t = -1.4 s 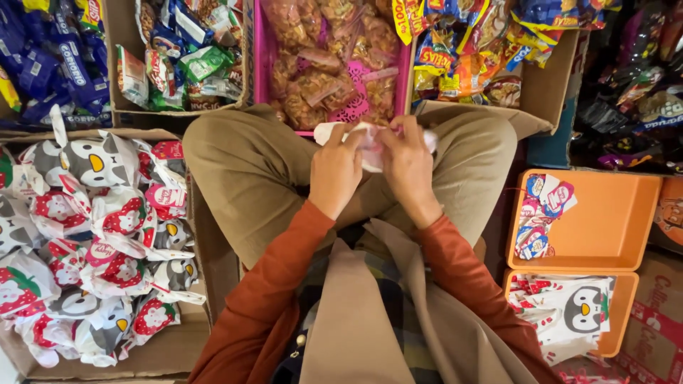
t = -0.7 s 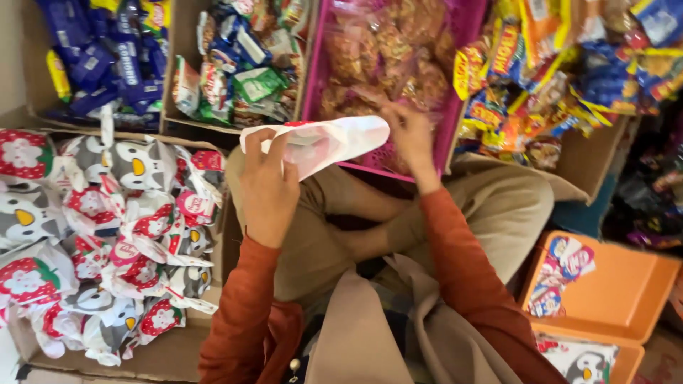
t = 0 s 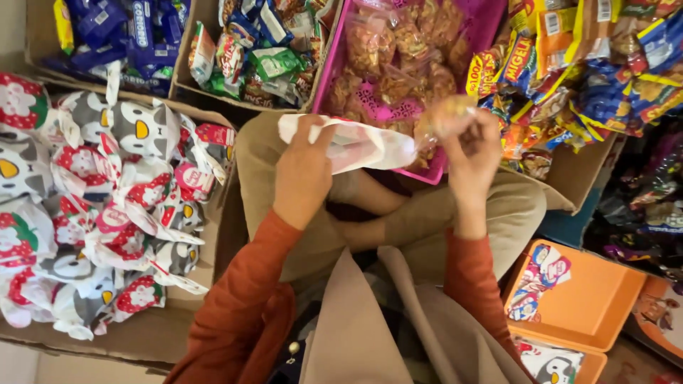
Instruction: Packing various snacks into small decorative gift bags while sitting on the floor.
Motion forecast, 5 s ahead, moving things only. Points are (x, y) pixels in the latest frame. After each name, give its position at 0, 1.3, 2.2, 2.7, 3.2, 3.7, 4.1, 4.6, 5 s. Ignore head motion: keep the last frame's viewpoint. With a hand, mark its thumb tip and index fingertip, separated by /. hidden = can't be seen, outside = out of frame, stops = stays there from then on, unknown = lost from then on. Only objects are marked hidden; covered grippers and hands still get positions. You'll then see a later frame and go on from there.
white strawberry-print gift bag: (350, 145) (291, 186) (254, 154) (253, 164) (263, 187) (301, 191) (278, 195) (250, 140) (181, 74)
clear pouch of brown crackers: (446, 119) (336, 177) (230, 161) (239, 164) hidden hidden hidden hidden hidden
green snack packet: (275, 62) (275, 62) (275, 62) (282, 93) (287, 177) (291, 199) (282, 210) (251, 142) (176, 68)
left hand: (322, 158)/(336, 131) (290, 206)/(294, 165) (230, 188)/(206, 139) (238, 194)/(219, 146) (264, 211)/(255, 162) (281, 219)/(286, 171) (271, 218)/(269, 175) (156, 106)/(141, 79) (170, 85)/(167, 72)
right hand: (439, 129)/(465, 110) (337, 173)/(345, 172) (319, 100)/(307, 93) (293, 87)/(275, 74) (305, 181)/(313, 153) (283, 202)/(284, 200) (283, 205)/(280, 191) (269, 127)/(250, 111) (187, 52)/(172, 41)

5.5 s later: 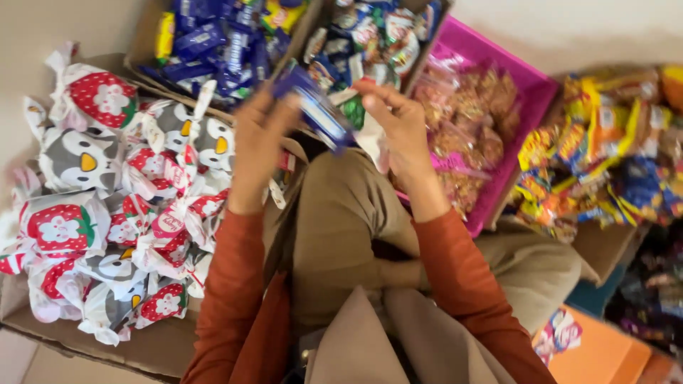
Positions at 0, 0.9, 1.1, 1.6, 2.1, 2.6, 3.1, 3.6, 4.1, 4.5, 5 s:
white strawberry-print gift bag: (363, 119) (601, 367) (595, 368) (594, 354) outside outside outside outside (558, 380) (493, 340) (488, 309)
blue cookie packet: (316, 109) (599, 367) (600, 373) (611, 356) hidden hidden hidden hidden hidden hidden hidden
gift tag with red string: hidden hidden hidden hidden hidden hidden outside outside (592, 365) (523, 318) (510, 302)
left hand: (293, 102)/(289, 85) (614, 359)/(608, 358) (621, 380)/(615, 381) (606, 355)/(614, 321) outside/(677, 372) outside (564, 383)/outside outside (573, 354)/(568, 363) (507, 310)/(498, 324) (490, 296)/(491, 296)
right hand: (361, 99)/(357, 83) (605, 381)/(604, 372) (605, 379)/(600, 375) (597, 350)/(619, 353) outside (648, 344)/(646, 342) outside outside (611, 370)/(611, 365) (586, 331)/(591, 319) (507, 308)/(528, 279)

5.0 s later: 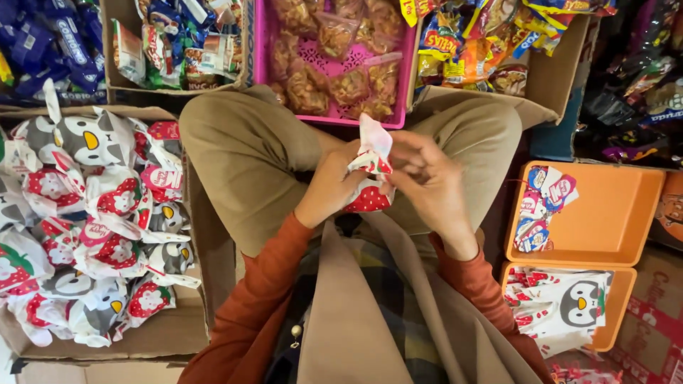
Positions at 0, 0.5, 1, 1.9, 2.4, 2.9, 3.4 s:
white strawberry-print gift bag: (369, 183) (355, 190) (354, 182) (361, 164) (362, 167) (383, 152) (402, 149)
gift tag with red string: (403, 169) (385, 158) (368, 148) hidden hidden (362, 152) hidden
left hand: (370, 170)/(373, 169) (363, 193)/(359, 177) (352, 179)/(352, 182) (352, 166)/(350, 133) (348, 155)/(356, 156) (348, 180)/(341, 183) (393, 168)/(386, 130)
right hand: (385, 174)/(393, 134) (376, 187)/(389, 151) (383, 147)/(381, 131) (367, 139)/(372, 132) (375, 148)/(365, 157) (434, 119)/(436, 112) (461, 108)/(463, 101)

